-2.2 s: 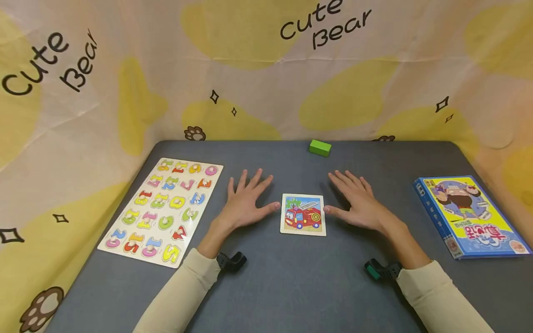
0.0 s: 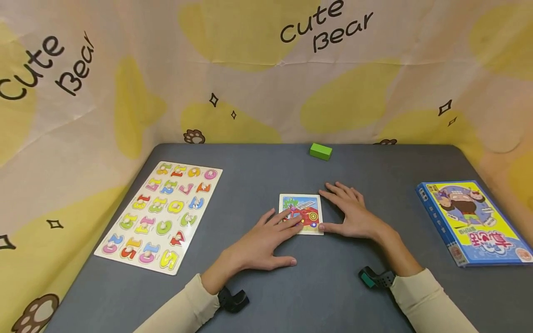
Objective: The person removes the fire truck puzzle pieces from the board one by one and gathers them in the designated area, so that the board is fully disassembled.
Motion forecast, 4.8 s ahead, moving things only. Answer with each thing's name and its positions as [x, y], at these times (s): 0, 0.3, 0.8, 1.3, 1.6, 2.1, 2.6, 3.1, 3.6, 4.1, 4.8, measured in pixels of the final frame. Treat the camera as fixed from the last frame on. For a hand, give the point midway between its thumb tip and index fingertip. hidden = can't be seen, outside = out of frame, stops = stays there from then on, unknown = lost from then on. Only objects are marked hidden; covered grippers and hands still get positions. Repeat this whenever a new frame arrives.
right hand: [317, 208] [315, 206] [298, 201] [285, 203] [285, 203] [285, 203] [288, 203] [289, 204] [289, 203] stops

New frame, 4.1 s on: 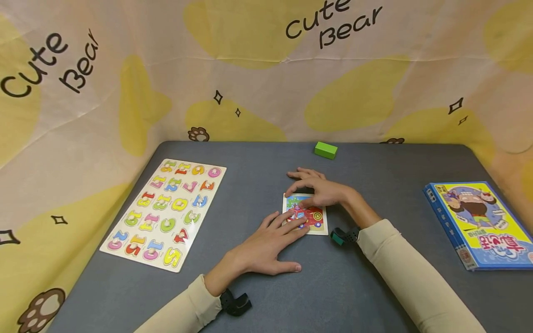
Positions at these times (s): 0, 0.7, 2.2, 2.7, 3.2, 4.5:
green and blue corner jigsaw piece: [291, 201] [291, 201] [292, 199] [295, 185] [294, 173] [290, 166]
right hand: [291, 201] [291, 199] [288, 201] [291, 185] [290, 174] [290, 165]

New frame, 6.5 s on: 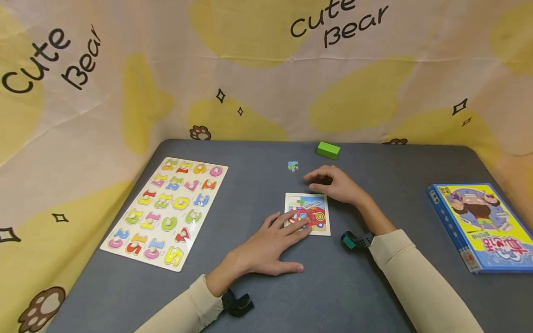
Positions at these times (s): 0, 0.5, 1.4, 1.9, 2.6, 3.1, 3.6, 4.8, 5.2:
right hand: [305, 184] [305, 201] stops

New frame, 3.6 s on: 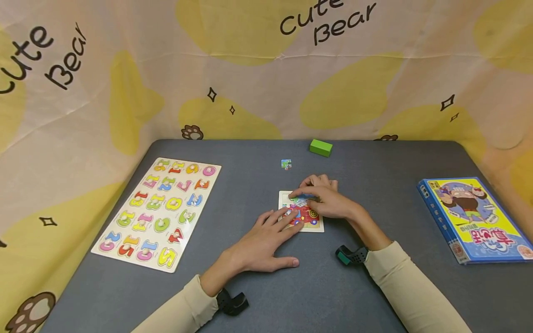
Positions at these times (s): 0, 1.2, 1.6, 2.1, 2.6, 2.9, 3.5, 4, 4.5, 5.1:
blue and green edge jigsaw piece with two tabs: [301, 200] [301, 200] [300, 199] [300, 198] [300, 199] [301, 198] [310, 181] [309, 171] stops
right hand: [297, 200] [296, 201] [296, 201] [296, 198] [296, 200] [295, 200] [306, 180] [305, 169] [311, 169] [309, 167]

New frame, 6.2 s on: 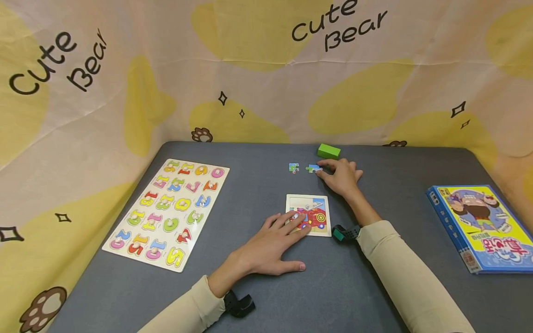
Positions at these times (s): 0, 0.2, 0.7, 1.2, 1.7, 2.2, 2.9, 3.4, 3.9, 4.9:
right hand: [316, 167] [317, 167] [321, 172] [318, 190] [314, 208] [314, 210] [314, 210] [315, 210] [314, 210] [315, 205]

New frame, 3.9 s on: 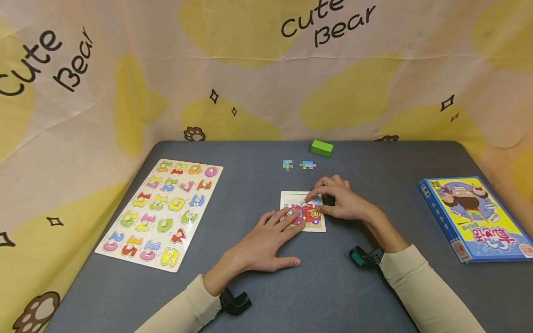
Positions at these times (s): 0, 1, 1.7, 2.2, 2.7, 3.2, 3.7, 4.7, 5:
blue corner jigsaw piece with red tab: [315, 202] [314, 200] [315, 196] [322, 187] [327, 178] [327, 173] [327, 170] stops
right hand: [307, 206] [309, 201] [311, 197] [319, 188] [324, 178] [325, 172] [324, 169] stops

